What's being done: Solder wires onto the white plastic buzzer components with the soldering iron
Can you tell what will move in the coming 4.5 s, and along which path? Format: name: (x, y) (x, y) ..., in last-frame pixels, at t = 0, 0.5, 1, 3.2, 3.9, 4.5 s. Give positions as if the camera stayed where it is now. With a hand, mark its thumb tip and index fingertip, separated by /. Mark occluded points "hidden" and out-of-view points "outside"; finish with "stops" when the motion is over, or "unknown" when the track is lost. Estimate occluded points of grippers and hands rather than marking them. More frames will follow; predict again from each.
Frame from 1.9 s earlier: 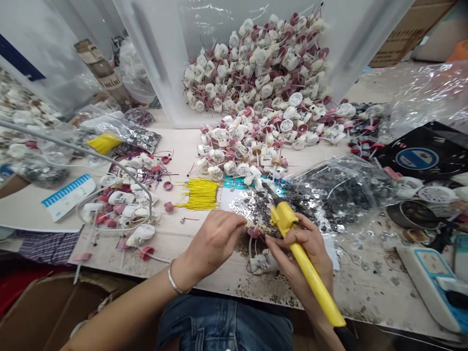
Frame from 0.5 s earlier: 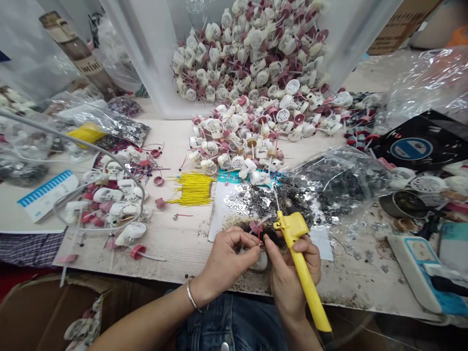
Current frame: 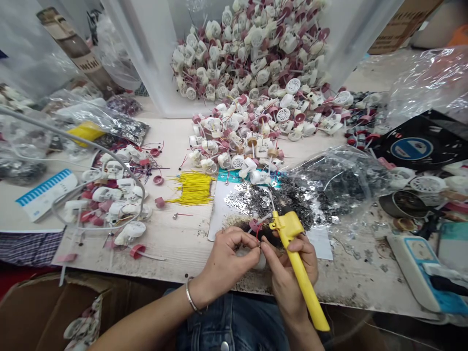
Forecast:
yellow soldering iron: (294, 252) (296, 252) (297, 253) (309, 279) (294, 274) (263, 256)
white buzzer with pink cap: (258, 259) (258, 259) (257, 259) (256, 259) (250, 257) (239, 258)
left hand: (258, 248)/(258, 254) (258, 247)/(258, 253) (256, 247)/(258, 249) (255, 245)/(257, 251) (238, 232)/(253, 223) (211, 255)/(223, 249)
right hand: (265, 245)/(288, 252) (269, 243)/(289, 253) (268, 243)/(290, 255) (292, 286)/(307, 284) (265, 270)/(280, 288) (253, 257)/(256, 267)

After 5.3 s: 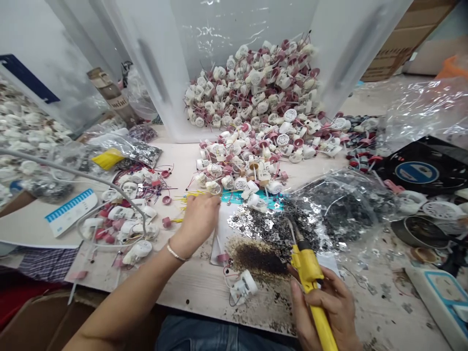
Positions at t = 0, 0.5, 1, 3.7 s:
yellow soldering iron: (311, 283) (306, 285) (316, 287) (313, 311)
short yellow wire: hidden hidden (200, 203) (251, 254)
left hand: (217, 207)/(218, 214) (202, 211)/(203, 215) (207, 211)/(212, 212) (245, 253)/(244, 256)
right hand: (291, 282)/(300, 302) (295, 288)/(298, 297) (303, 285)/(309, 300) (301, 328)/(304, 325)

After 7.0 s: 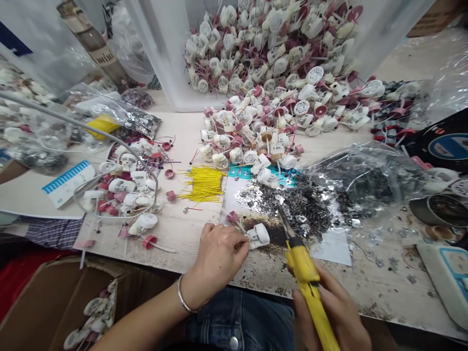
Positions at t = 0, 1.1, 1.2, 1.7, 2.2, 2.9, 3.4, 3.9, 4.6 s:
yellow soldering iron: (306, 281) (317, 238) (324, 243) (335, 256) (339, 256) (277, 249) (281, 254) (266, 242) (271, 261)
white buzzer with brown cap: hidden hidden hidden hidden (253, 158) (254, 242) (255, 243) (251, 243) (256, 248)
left hand: (245, 242)/(247, 247) (184, 250)/(185, 234) (240, 221)/(237, 215) (268, 182)/(269, 174) (255, 173)/(257, 153) (240, 272)/(249, 235) (197, 212)/(198, 215) (225, 241)/(228, 244) (238, 225)/(237, 227)
right hand: (292, 287)/(290, 283) (302, 239)/(308, 259) (309, 245)/(313, 265) (320, 259)/(327, 283) (323, 259)/(334, 282) (266, 255)/(267, 261) (264, 259)/(271, 273) (249, 249)/(250, 257) (252, 266)/(260, 277)

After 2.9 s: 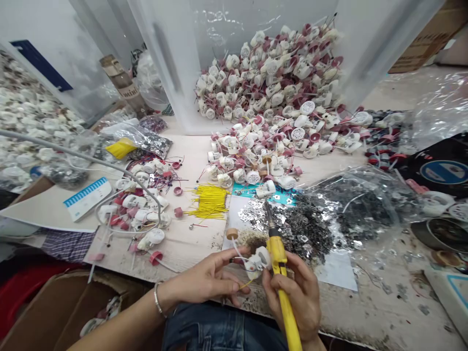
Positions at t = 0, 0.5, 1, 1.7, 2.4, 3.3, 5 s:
yellow soldering iron: (279, 270) (284, 275) (268, 261) (274, 283) (292, 264) (298, 267) (322, 302)
white buzzer with brown cap: (257, 261) (258, 262) (254, 262) (259, 268) (268, 260) stops
left hand: (244, 292)/(252, 254) (202, 229)/(204, 232) (229, 259)/(232, 263) (242, 243)/(241, 246) (262, 267)/(265, 273) (268, 271)/(269, 277) (268, 270)/(271, 274)
right hand: (269, 276)/(270, 282) (267, 279)/(274, 294) (252, 268)/(253, 277) (256, 287)/(263, 299) (277, 272)/(289, 280) (279, 272)/(292, 280) (301, 305)/(311, 330)

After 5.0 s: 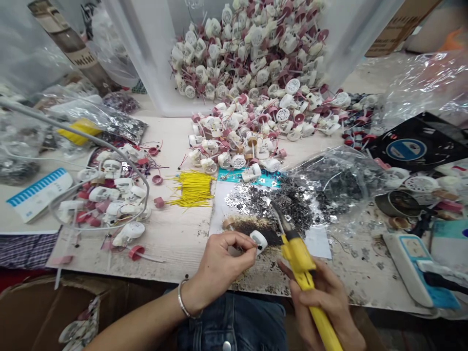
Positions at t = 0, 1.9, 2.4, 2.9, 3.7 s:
yellow soldering iron: (303, 273) hidden hidden (307, 298) (281, 250)

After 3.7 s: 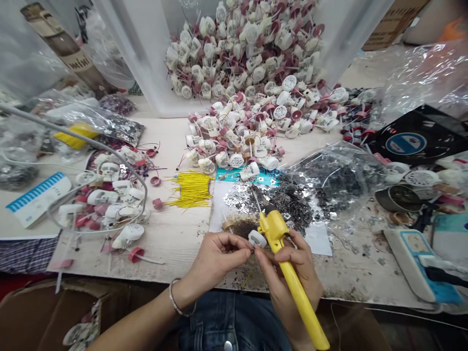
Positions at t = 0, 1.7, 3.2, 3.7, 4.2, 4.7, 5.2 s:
yellow soldering iron: (280, 249) (299, 280) hidden hidden (305, 294) (276, 247) (314, 254)
white buzzer with brown cap: (257, 240) (256, 242) (256, 242) (256, 243) (256, 242) (256, 242) (253, 252)
left hand: (255, 253)/(248, 255) (249, 252)/(248, 256) (249, 252)/(248, 256) (248, 252)/(246, 256) (249, 253)/(247, 256) (249, 252)/(246, 257) (249, 266)/(254, 241)
right hand: (262, 251)/(274, 261) (278, 286)/(286, 304) unknown

